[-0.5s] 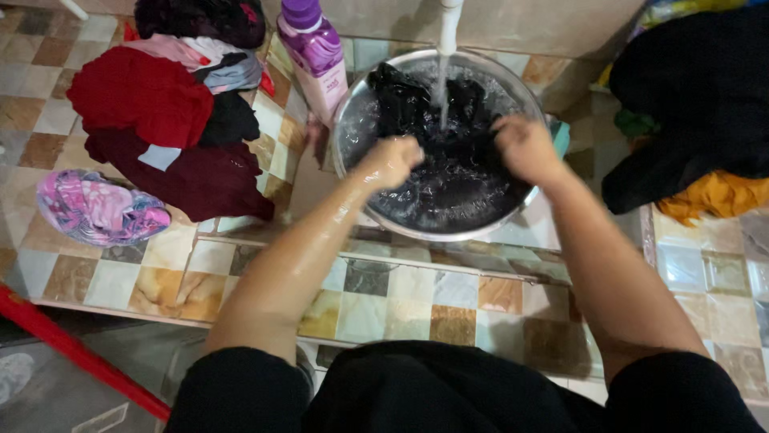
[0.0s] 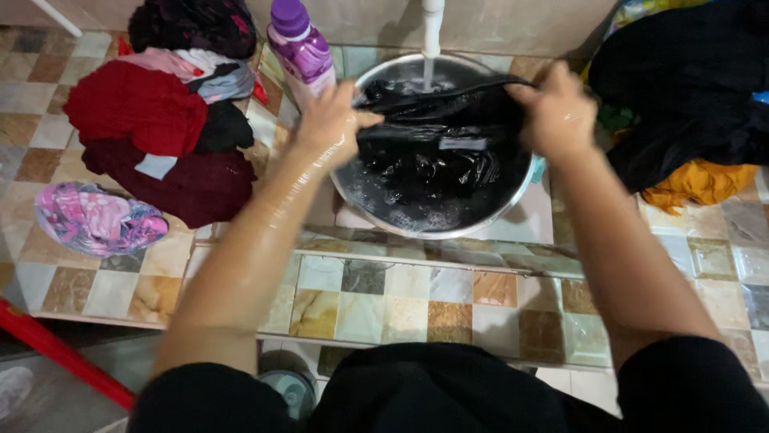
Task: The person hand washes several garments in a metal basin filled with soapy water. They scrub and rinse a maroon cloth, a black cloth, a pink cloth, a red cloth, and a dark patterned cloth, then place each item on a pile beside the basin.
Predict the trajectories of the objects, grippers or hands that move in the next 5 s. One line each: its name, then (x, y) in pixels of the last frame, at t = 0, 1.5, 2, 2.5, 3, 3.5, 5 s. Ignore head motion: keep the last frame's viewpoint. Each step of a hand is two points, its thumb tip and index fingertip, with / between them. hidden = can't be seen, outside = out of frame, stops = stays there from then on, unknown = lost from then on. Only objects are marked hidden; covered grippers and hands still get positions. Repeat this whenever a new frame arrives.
black garment with label: (439, 132) (435, 151) (438, 148) (484, 39) (426, 91) (462, 100) (404, 134)
left hand: (354, 130)/(384, 119) (397, 185)/(398, 153) (413, 151)/(417, 148) (449, 86)/(430, 57) (399, 67)/(425, 54) (395, 99)/(424, 107) (429, 96)/(438, 107)
right hand: (527, 127)/(508, 87) (474, 157)/(467, 128) (445, 172)/(440, 152) outside (445, 104)/(426, 98) (485, 87)/(467, 80) (398, 170)/(399, 147)

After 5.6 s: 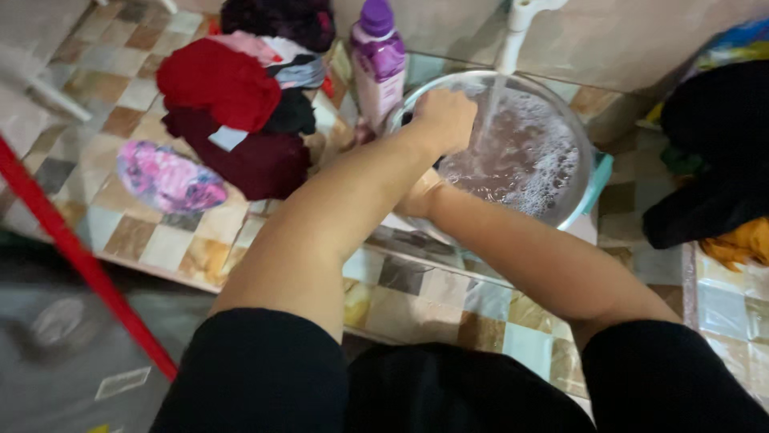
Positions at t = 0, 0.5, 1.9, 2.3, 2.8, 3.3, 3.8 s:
black garment with label: (415, 130) (369, 164) (191, 152) stops
large black garment: (723, 118) (723, 118) outside outside (688, 126) (616, 146) (535, 125)
left hand: (454, 131)/(456, 122) (298, 144)/(346, 137) (366, 152)/(349, 118) (495, 161)/(492, 143) (569, 137)/(544, 88) (471, 170)/(466, 143) (446, 137)/(437, 125)
right hand: (375, 194)/(357, 167) (417, 139)/(390, 137) (755, 163)/outside outside (562, 167)/(554, 154) (632, 181)/(673, 116) (567, 140)/(573, 111)

